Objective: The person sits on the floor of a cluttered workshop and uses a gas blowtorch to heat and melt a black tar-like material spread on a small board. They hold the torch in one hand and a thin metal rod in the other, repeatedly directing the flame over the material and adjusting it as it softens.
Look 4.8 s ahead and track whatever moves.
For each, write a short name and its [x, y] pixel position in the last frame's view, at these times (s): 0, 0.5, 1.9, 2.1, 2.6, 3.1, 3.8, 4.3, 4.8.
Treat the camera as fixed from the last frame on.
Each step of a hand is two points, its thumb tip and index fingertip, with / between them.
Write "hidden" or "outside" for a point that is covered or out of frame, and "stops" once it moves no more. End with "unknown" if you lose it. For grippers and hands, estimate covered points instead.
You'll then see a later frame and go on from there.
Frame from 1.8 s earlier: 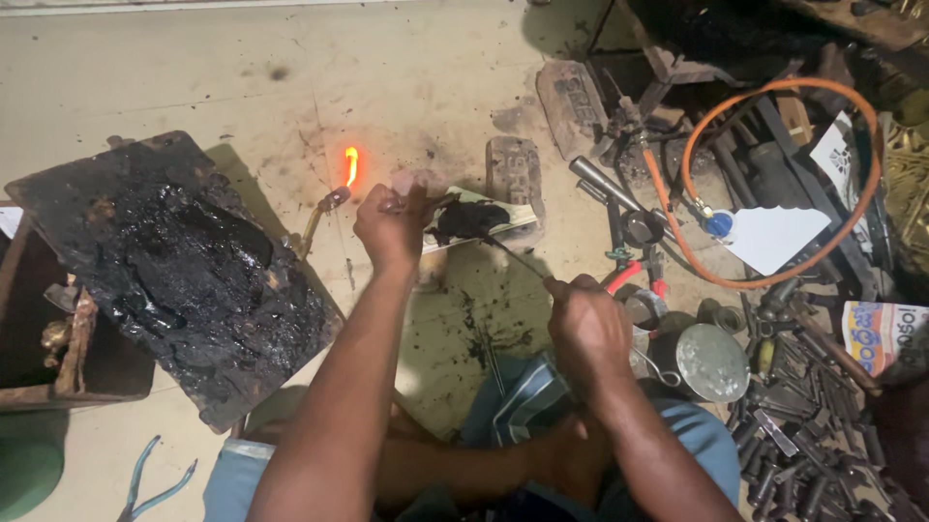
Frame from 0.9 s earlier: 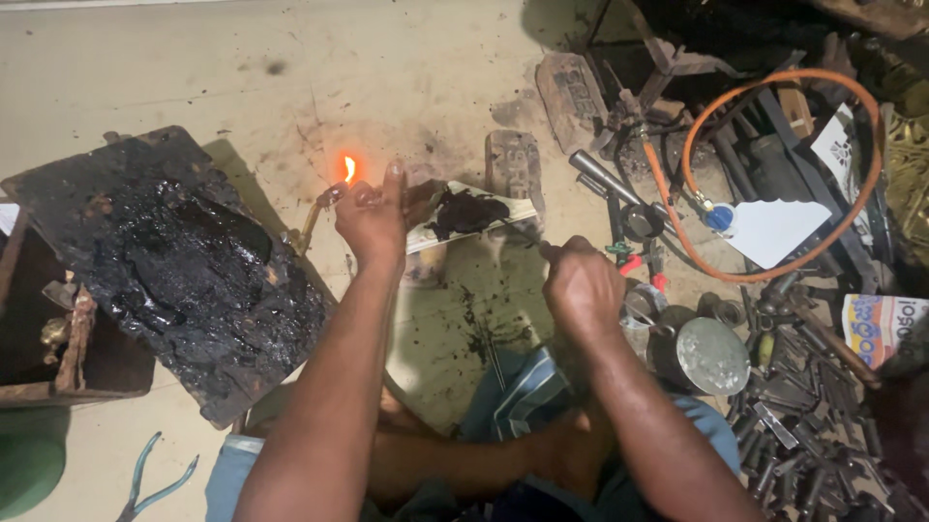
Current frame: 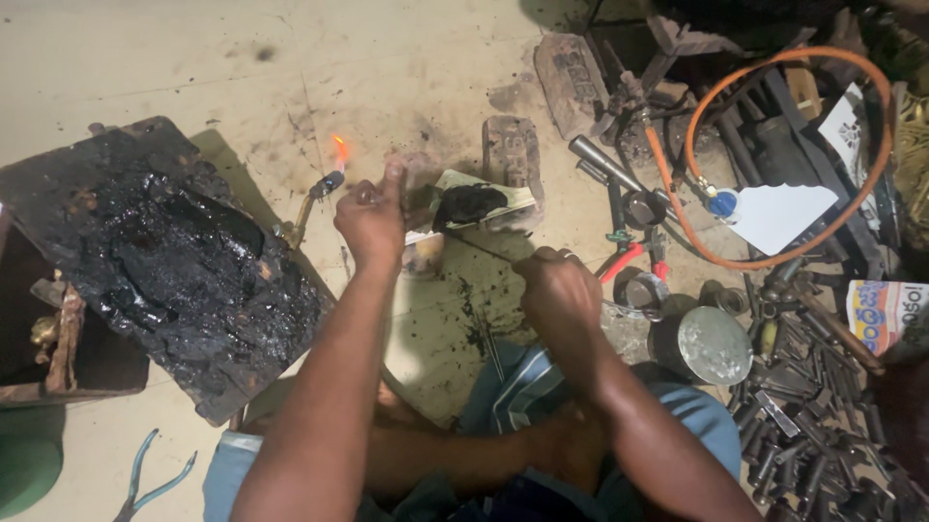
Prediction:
thin metal rod: [502, 257] [518, 243] [508, 258] [499, 254] [502, 254] [533, 237] [591, 284] [560, 305] [560, 305]
wide-bladed scraper: [417, 203] [424, 222] [417, 206] [405, 223] [377, 270] [434, 326] [421, 317] stops
large tar-coated wooden board: [163, 265] [163, 265] [163, 265] [163, 265] [163, 265] [163, 265] [163, 265] [201, 260] [43, 282]
left hand: [396, 165]/[385, 204] [403, 189]/[402, 206] [403, 163]/[382, 190] [377, 172]/[368, 198] [328, 219]/[324, 255] [405, 303]/[396, 301] [206, 371]/[188, 380] [276, 318]/[269, 323] [143, 327]/[121, 325]
right hand: [535, 283]/[516, 267] [541, 267]/[525, 244] [527, 281]/[514, 268] [513, 282]/[506, 270] [516, 280]/[514, 276] [554, 253]/[543, 245] [632, 297]/[631, 280] [370, 376]/[332, 395] [329, 379]/[295, 416]

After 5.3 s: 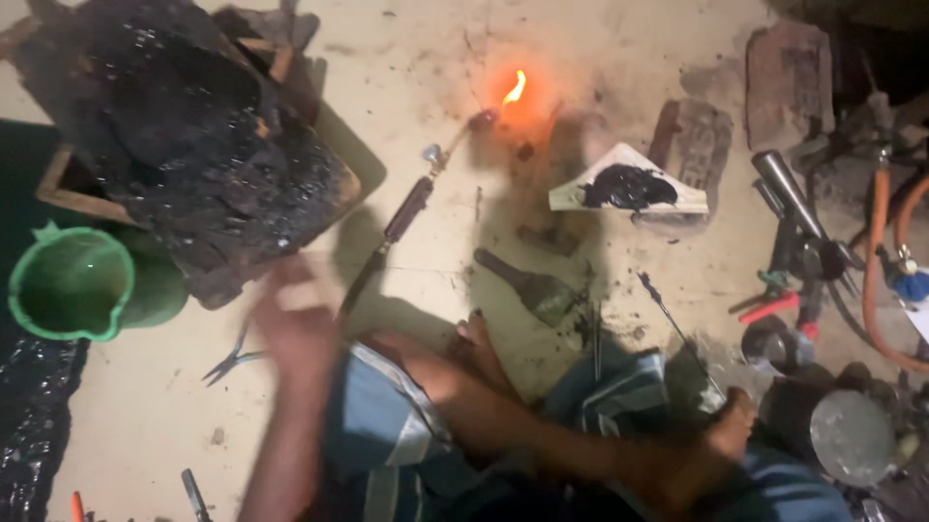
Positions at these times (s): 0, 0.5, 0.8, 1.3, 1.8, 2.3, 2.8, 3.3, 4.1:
gas blowtorch: [425, 181] [411, 168] [421, 174] [548, 261] [549, 242] [553, 245] [546, 251] [545, 251] [551, 259]
thin metal rod: [675, 326] [675, 326] [675, 326] [675, 326] [675, 326] [675, 326] [675, 326] [659, 323] [640, 327]
left hand: [318, 272]/[303, 252] [383, 204]/[361, 196] [366, 239]/[352, 205] [515, 294]/[533, 244] [506, 287]/[518, 239] [503, 289]/[507, 258] [494, 297]/[499, 264] [466, 296]/[465, 270] [481, 294]/[482, 260]
right hand: [647, 371]/[595, 338] [407, 413]/[389, 371] [511, 470]/[491, 311] [551, 213]/[573, 204] [538, 215]/[548, 199] [538, 220]/[540, 199] [535, 218]/[540, 198] [646, 322]/[649, 310] [657, 375]/[660, 373]

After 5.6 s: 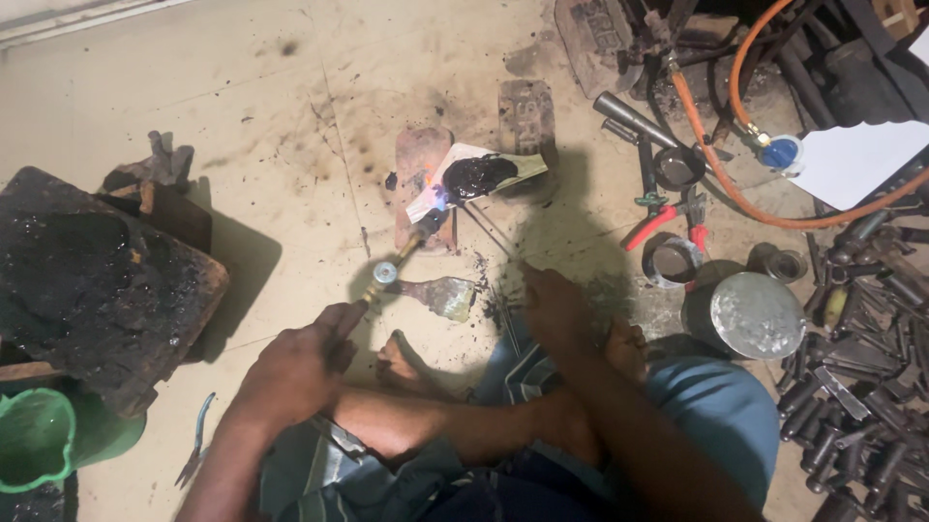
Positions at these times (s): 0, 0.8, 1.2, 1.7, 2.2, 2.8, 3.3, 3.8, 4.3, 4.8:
gas blowtorch: [374, 289] [368, 286] [376, 285] [386, 282] [382, 274] [378, 269] [405, 273] [407, 271] [416, 267] [383, 257]
thin metal rod: [508, 251] [507, 257] [519, 241] [532, 240] [557, 228] [522, 237] [535, 233] [557, 229] [566, 227] [571, 228]
left hand: [350, 348]/[362, 302] [344, 348]/[352, 302] [352, 343]/[360, 299] [364, 338]/[370, 297] [360, 333]/[368, 291] [361, 326]/[364, 285] [380, 328]/[376, 296] [380, 325]/[372, 299] [389, 323]/[399, 280] [368, 312]/[362, 284]
right hand: [532, 290]/[523, 265] [532, 302]/[525, 276] [542, 283]/[533, 256] [551, 275]/[544, 251] [572, 260]/[566, 237] [542, 272]/[534, 249] [556, 270]/[552, 247] [574, 256]/[573, 241] [590, 262]/[582, 240] [598, 258]/[589, 243]

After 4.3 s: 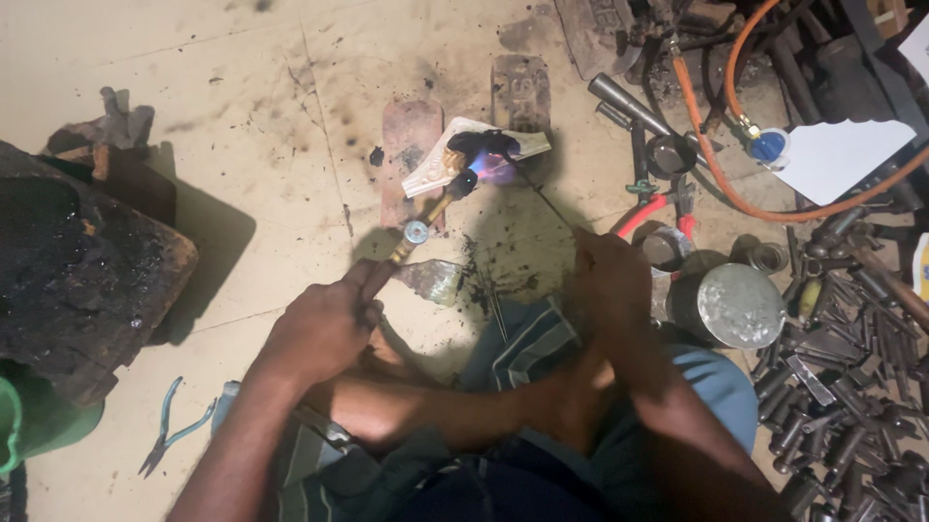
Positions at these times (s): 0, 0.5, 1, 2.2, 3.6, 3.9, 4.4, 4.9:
gas blowtorch: [404, 249] [368, 238] [391, 246] [387, 244] [376, 252] [375, 252] [366, 248] [379, 244]
thin metal rod: [559, 213] [562, 214] [554, 211] [537, 214] [534, 212] [535, 211] [543, 207] [554, 203]
left hand: [375, 308]/[385, 263] [352, 296]/[345, 266] [368, 305]/[371, 260] [367, 302]/[370, 262] [355, 312]/[347, 277] [353, 314]/[345, 277] [349, 312]/[347, 270] [355, 311]/[355, 270]
right hand: [580, 250]/[573, 227] [587, 245]/[578, 230] [578, 238]/[569, 221] [557, 241]/[550, 224] [550, 235]/[543, 218] [551, 234]/[544, 217] [556, 228]/[550, 214] [567, 218]/[561, 205]

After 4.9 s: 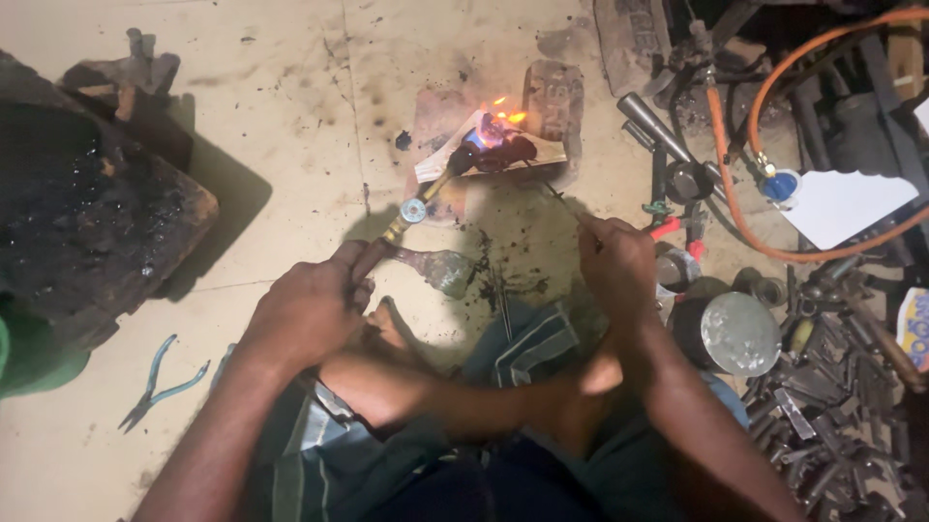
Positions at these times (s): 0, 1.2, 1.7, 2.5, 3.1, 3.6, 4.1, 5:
thin metal rod: [572, 212] [575, 194] [572, 191] [577, 189] [576, 194] [583, 211] [578, 216] [571, 213]
left hand: [366, 291]/[370, 251] [372, 286]/[375, 250] [364, 284]/[367, 245] [365, 283]/[363, 251] [349, 283]/[356, 247] [358, 289]/[360, 249] [357, 292]/[360, 255] [357, 298]/[364, 254]
right hand: [584, 228]/[579, 214] [598, 219]/[594, 200] [591, 214]/[587, 197] [594, 203]/[590, 194] [596, 211]/[592, 198] [616, 238]/[609, 224] [610, 242]/[598, 228] [594, 230]/[598, 240]

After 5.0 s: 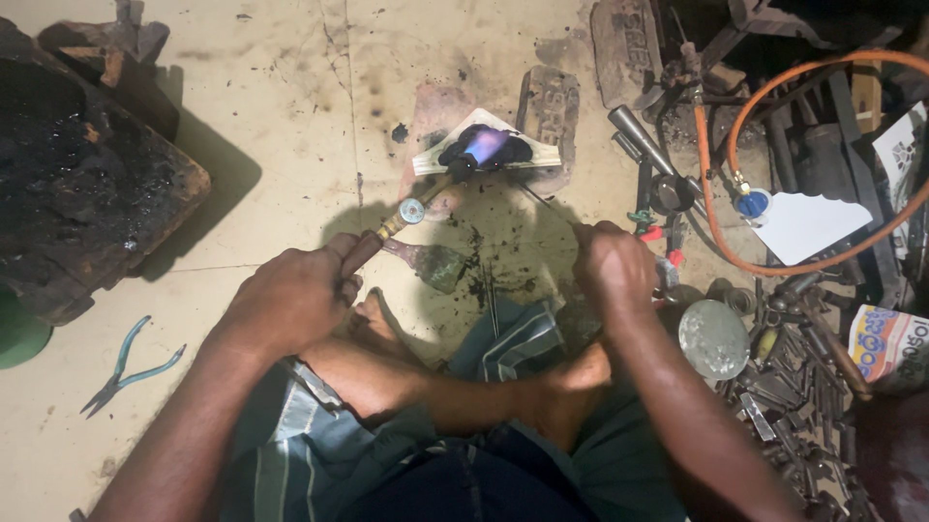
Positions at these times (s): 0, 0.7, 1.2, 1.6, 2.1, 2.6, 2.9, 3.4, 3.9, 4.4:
gas blowtorch: [393, 225] [388, 221] [384, 219] [350, 232] [339, 228] [343, 230] [339, 229] [335, 227] [331, 229] [315, 237]
thin metal rod: [560, 216] [550, 220] [538, 223] [513, 232] [518, 233] [485, 229] [488, 228] [493, 231] [473, 228] [490, 230]
left hand: [349, 286]/[357, 243] [347, 287]/[351, 249] [344, 282]/[350, 244] [312, 290]/[317, 255] [305, 285]/[319, 247] [306, 288]/[311, 254] [302, 288]/[317, 249] [301, 286]/[314, 247] [294, 288]/[304, 255] [279, 300]/[291, 257]
right hand: [582, 234]/[585, 244] [572, 251]/[564, 242] [558, 249]/[552, 239] [532, 260]/[526, 246] [533, 257]/[527, 246] [505, 266]/[498, 253] [511, 263]/[505, 248] [512, 270]/[508, 256] [494, 267]/[491, 250] [508, 273]/[505, 256]

